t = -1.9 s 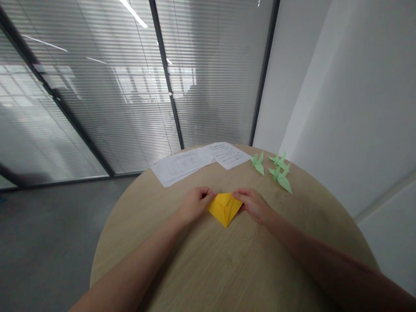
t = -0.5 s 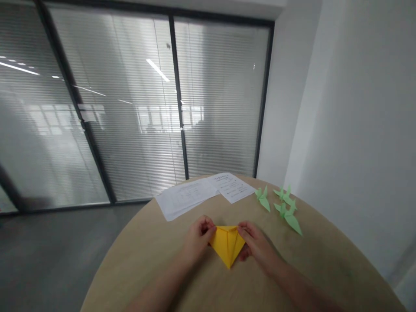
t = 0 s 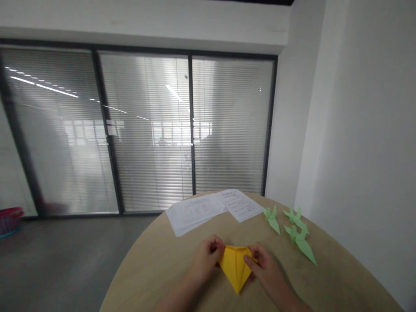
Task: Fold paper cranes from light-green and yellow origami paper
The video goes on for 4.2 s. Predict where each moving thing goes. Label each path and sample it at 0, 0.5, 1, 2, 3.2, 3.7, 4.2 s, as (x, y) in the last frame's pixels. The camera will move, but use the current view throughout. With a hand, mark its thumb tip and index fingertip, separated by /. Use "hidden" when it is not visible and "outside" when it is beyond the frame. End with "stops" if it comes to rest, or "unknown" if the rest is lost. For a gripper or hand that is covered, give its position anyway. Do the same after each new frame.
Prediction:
yellow origami paper: (237, 266) (238, 264) (238, 261) (236, 256) (238, 260) (247, 264) (247, 266)
left hand: (228, 248)/(223, 251) (231, 253)/(231, 249) (232, 249)/(231, 248) (223, 259)/(231, 240) (224, 253)/(234, 245) (234, 248)/(242, 248) unknown
right hand: (243, 255)/(250, 260) (244, 260)/(241, 251) (244, 257)/(242, 248) (244, 262)/(241, 247) (246, 262)/(241, 245) (249, 249)/(246, 248) (247, 250)/(246, 251)

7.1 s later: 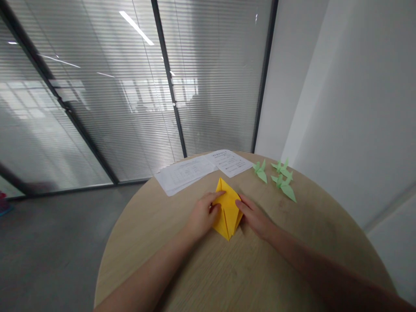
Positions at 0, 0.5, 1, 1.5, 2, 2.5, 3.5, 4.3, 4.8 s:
yellow origami paper: (228, 210) (224, 218) (221, 225) (220, 221) (220, 222) (222, 228) (226, 222) (223, 231) (228, 218)
left hand: (216, 206)/(226, 194) (219, 204)/(217, 183) (219, 203)/(224, 202) (215, 195)/(216, 196) (211, 190)/(214, 196) (212, 192)/(217, 194) (225, 207)/(225, 208) (218, 195)/(220, 197) (225, 208)/(224, 213)
right hand: (234, 201)/(226, 198) (227, 215)/(222, 208) (231, 220)/(229, 219) (225, 218)/(224, 195) (231, 202)/(223, 201) (223, 224)/(220, 205) (226, 213)/(226, 215) (223, 224)/(232, 228) (227, 209)/(228, 215)

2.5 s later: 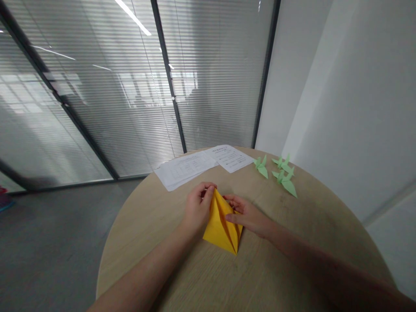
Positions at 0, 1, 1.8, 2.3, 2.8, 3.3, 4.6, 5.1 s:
yellow origami paper: (222, 223) (227, 217) (223, 225) (228, 213) (226, 213) (228, 212) (226, 200) (225, 200)
left hand: (212, 187)/(217, 189) (225, 202)/(226, 203) (218, 190)/(220, 192) (225, 203)/(224, 208) (225, 205)/(227, 205) (222, 205)/(222, 197) (230, 201)/(231, 200) (225, 197)/(226, 200)
right hand: (224, 219)/(220, 200) (226, 208)/(226, 210) (223, 219)/(232, 223) (227, 203)/(228, 210) (231, 195)/(226, 204) (226, 205)/(221, 208) (233, 203)/(228, 196) (232, 199)/(235, 199)

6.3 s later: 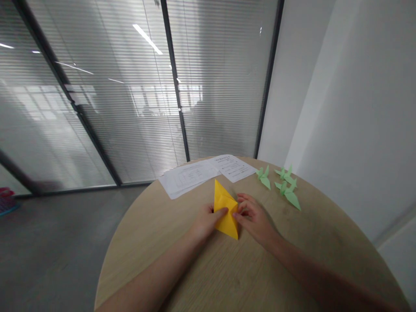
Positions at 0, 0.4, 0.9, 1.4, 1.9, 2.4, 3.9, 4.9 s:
yellow origami paper: (227, 211) (228, 213) (225, 215) (227, 217) (230, 211) (232, 212) (233, 211) (238, 205)
left hand: (230, 209)/(230, 211) (234, 212)/(233, 213) (232, 212)/(232, 213) (232, 213)/(231, 213) (226, 205)/(220, 199) (221, 215)/(231, 208) (229, 209)/(226, 195) (236, 223)/(229, 200)
right hand: (234, 214)/(239, 215) (231, 212)/(232, 201) (230, 210)/(232, 219) (230, 211)/(234, 220) (231, 208)/(230, 212) (233, 209)/(229, 209) (232, 211)/(229, 211) (236, 205)/(234, 205)

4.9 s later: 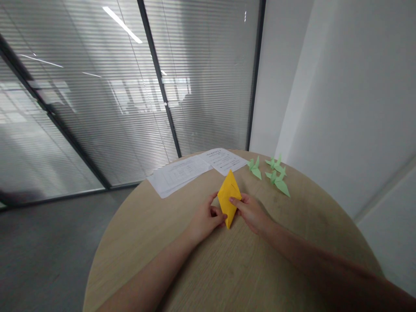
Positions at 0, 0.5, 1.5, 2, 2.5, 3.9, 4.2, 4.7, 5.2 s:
yellow origami paper: (229, 198) (233, 195) (225, 203) (223, 203) stops
left hand: (229, 216)/(221, 194) (218, 205)/(214, 185) (220, 208)/(225, 207) (219, 206)/(221, 199) (223, 207)/(221, 209) (215, 200)/(214, 207) (220, 203)/(219, 208) (222, 205)/(223, 212) (218, 203)/(215, 211)
right hand: (228, 199)/(226, 199) (232, 194)/(229, 194) (223, 206)/(222, 208) (227, 199)/(223, 207) (223, 204)/(223, 212) (228, 203)/(223, 207) (225, 205)/(220, 211) (225, 205)/(221, 210) (227, 203)/(222, 206)

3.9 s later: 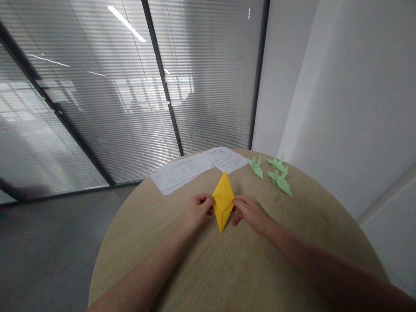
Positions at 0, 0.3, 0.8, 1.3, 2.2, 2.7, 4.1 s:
left hand: (216, 198)/(215, 204) (221, 201)/(219, 206) (223, 203)/(223, 210) (219, 200)/(216, 208) (215, 195)/(215, 196) (212, 197)/(213, 198) (219, 203)/(215, 189)
right hand: (229, 201)/(224, 204) (225, 203)/(221, 208) (226, 203)/(222, 208) (228, 201)/(223, 204) (227, 198)/(226, 200) (224, 204)/(229, 196) (223, 206)/(226, 197)

